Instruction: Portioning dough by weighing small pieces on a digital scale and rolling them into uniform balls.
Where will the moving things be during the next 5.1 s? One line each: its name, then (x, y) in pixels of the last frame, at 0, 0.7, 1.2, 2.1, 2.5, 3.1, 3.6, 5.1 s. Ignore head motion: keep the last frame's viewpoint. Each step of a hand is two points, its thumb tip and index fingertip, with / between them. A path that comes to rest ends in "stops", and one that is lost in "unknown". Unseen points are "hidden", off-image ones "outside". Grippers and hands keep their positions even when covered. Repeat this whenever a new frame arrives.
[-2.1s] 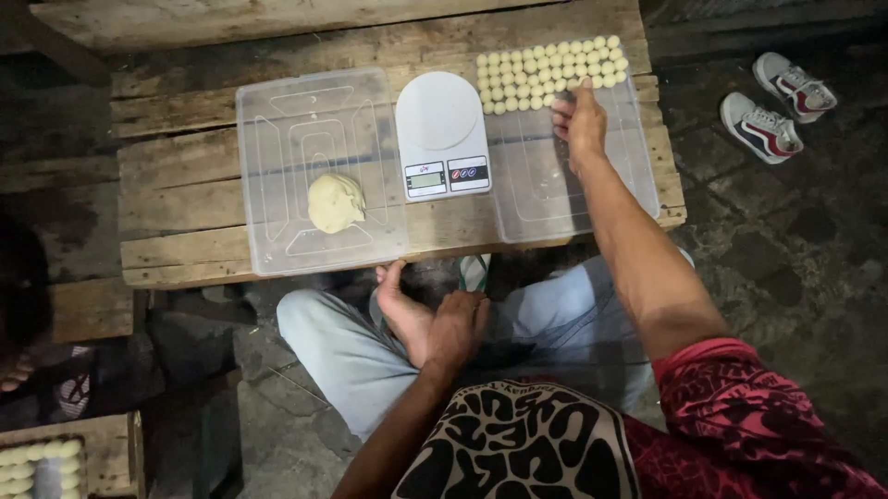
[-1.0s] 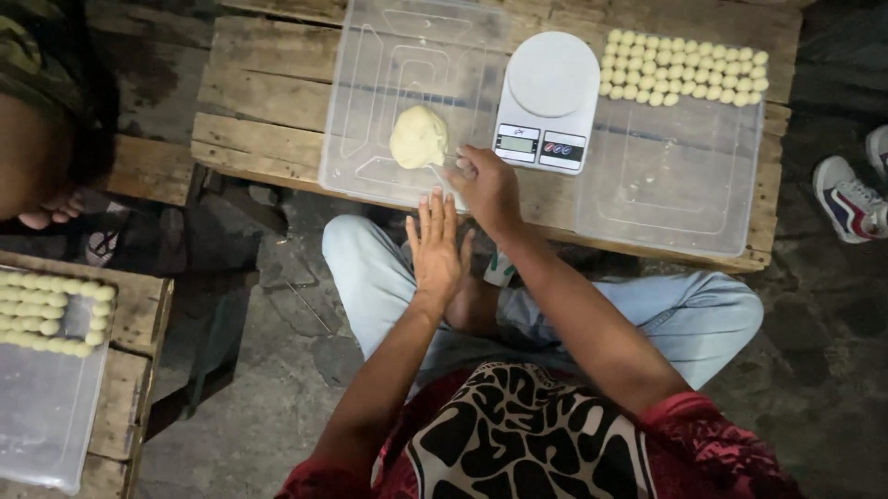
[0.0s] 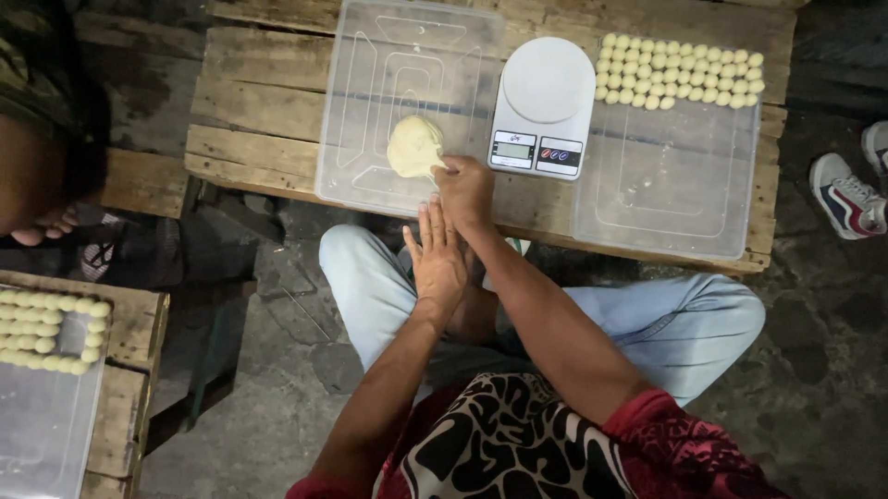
small dough piece: hidden (512, 186) (560, 95) stops
left hand: (472, 250)/(447, 209) (478, 249)/(448, 206) (477, 248)/(449, 206) (474, 248)/(451, 206) (474, 247)/(450, 205) (462, 248)/(450, 205) (456, 247)/(451, 203) (511, 193)/(513, 186)
right hand: (433, 168)/(441, 158) (521, 190)/(517, 183) (569, 100)/(572, 96) (564, 113)/(562, 109) (458, 162)/(462, 149) (439, 174)/(444, 163) (522, 150)/(518, 140) (536, 253)/(530, 248)

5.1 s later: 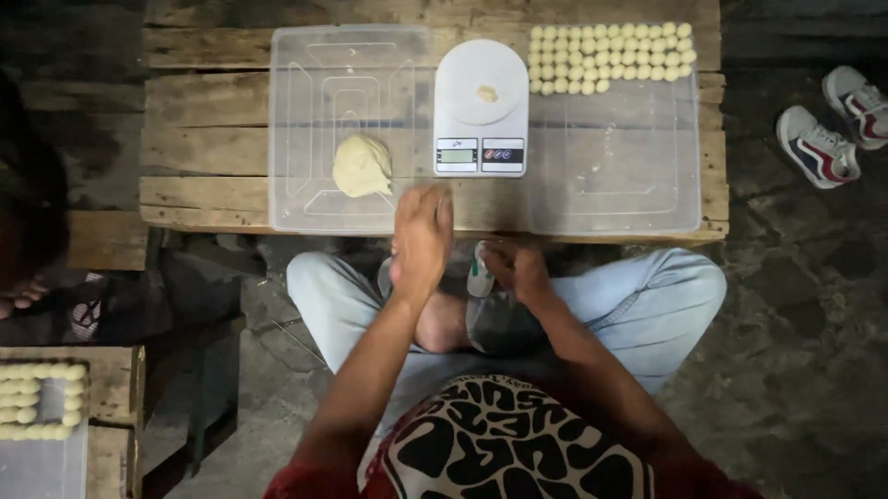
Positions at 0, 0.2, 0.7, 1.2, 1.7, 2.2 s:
small dough piece: (487, 94) (487, 94) (471, 80) (520, 262) (506, 311) (531, 351)
left hand: (449, 198)/(450, 190) (482, 133)/(480, 112) (477, 82)/(466, 83) (509, 268)/(512, 259) (497, 318)/(497, 296) (522, 361)/(525, 336)
right hand: (486, 252)/(482, 247) (483, 256)/(481, 243) (489, 263)/(489, 251) (528, 272)/(529, 257) (519, 321)/(521, 308) (533, 358)/(546, 343)

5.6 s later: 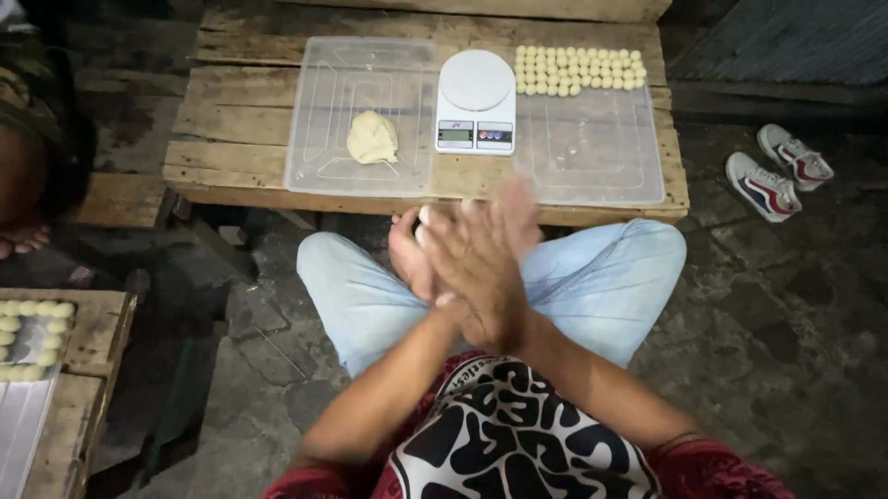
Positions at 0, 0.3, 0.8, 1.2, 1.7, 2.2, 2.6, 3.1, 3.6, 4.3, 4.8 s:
small dough piece: hidden hidden (485, 228) (474, 233) (537, 165) (596, 112) (582, 108) stops
left hand: (412, 208)/(486, 180) (432, 213)/(417, 207) (454, 189)/(504, 186) (433, 193)/(458, 180) (484, 212)/(479, 195) (505, 265)/(504, 251) (507, 262)/(505, 250) (507, 262)/(505, 249) (507, 259)/(505, 249) (435, 214)/(409, 187) (424, 219)/(412, 190)
right hand: (443, 290)/(431, 227) (449, 281)/(439, 213) (540, 191)/(528, 152) (464, 246)/(477, 214) (539, 161)/(542, 148) (604, 103)/(605, 93) (595, 114)/(599, 104) (594, 114)/(607, 96) (588, 123)/(609, 97) (448, 165)/(451, 151) (376, 163)/(380, 131)

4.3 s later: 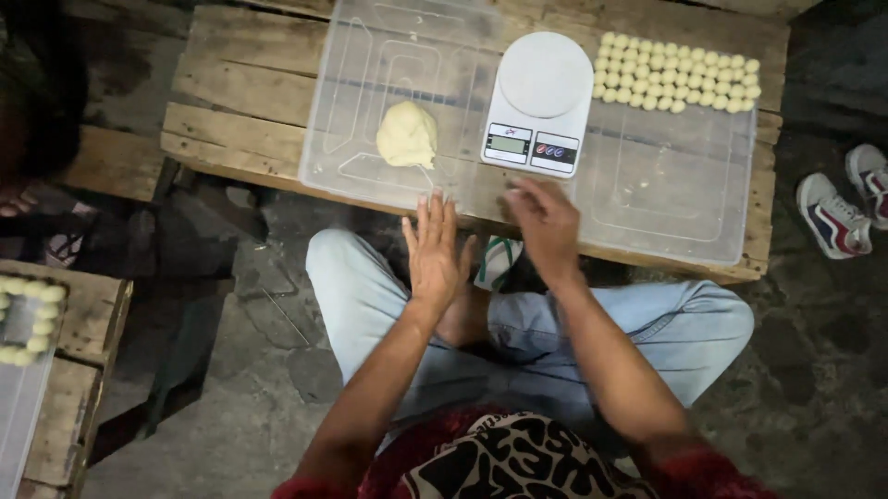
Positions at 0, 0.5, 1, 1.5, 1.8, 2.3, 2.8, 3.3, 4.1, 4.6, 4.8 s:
small dough piece: hidden hidden hidden (440, 169) (470, 176) (550, 89) stops
left hand: (475, 236)/(451, 200) (460, 232)/(452, 197) (455, 234)/(454, 200) (459, 243)/(453, 201) (464, 239)/(453, 197) (467, 241)/(452, 199) (463, 241)/(454, 197) (459, 237)/(455, 195) (457, 241)/(454, 199) stops
right hand: (506, 195)/(514, 178) (415, 162)/(427, 125) (422, 158)/(425, 139) (433, 173)/(437, 160) (473, 174)/(479, 166) (564, 97)/(559, 83) (561, 85)/(567, 85) (520, 123)/(519, 117) (432, 183)/(438, 171) (533, 130)/(526, 127) (559, 93)/(559, 93)

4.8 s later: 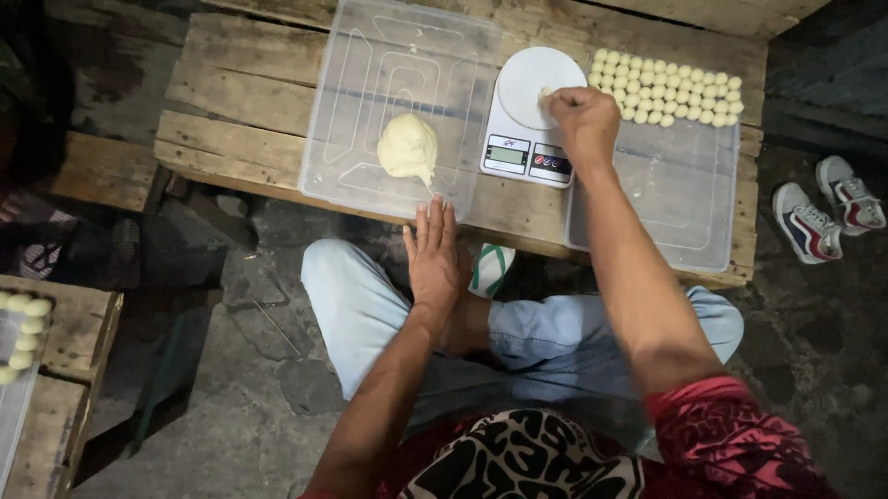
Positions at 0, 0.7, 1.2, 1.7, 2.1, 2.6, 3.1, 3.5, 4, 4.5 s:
small dough piece: (544, 96) (544, 96) (544, 96) (544, 96) (544, 96) (544, 96) (544, 99) (544, 114) (541, 118) (540, 224)
left hand: (458, 251)/(449, 205) (459, 244)/(449, 207) (430, 192)/(406, 190) (422, 186)/(417, 187) (459, 195)/(457, 186) (541, 108)/(539, 105) (534, 109)/(534, 72) (544, 121)/(546, 109) (544, 121)/(542, 110) (536, 228)/(538, 212)
right hand: (553, 103)/(552, 103) (545, 200)/(543, 199) (508, 260)/(505, 253) (507, 257)/(505, 249) (508, 255)/(507, 248) (509, 268)/(507, 256) (509, 269)/(507, 258) (514, 262)/(509, 256) (513, 258)/(511, 245) (536, 255)/(532, 239)

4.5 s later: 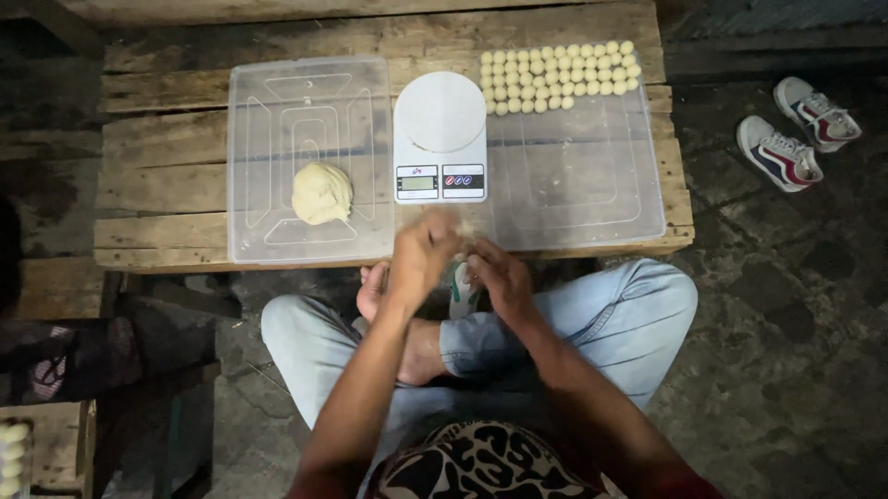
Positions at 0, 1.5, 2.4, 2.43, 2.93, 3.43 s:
small dough piece: (465, 230) (504, 175) (465, 139) (467, 140) hidden hidden
left hand: (458, 236)/(456, 220) (404, 240)/(375, 221) (396, 236)/(374, 221) (396, 237)/(374, 222) (434, 278)/(432, 272) (419, 283)/(424, 286)
right hand: (471, 260)/(468, 245) (506, 184)/(510, 175) (466, 144)/(470, 140) (468, 145)/(471, 140) (455, 309)/(449, 292) (438, 354)/(430, 294)

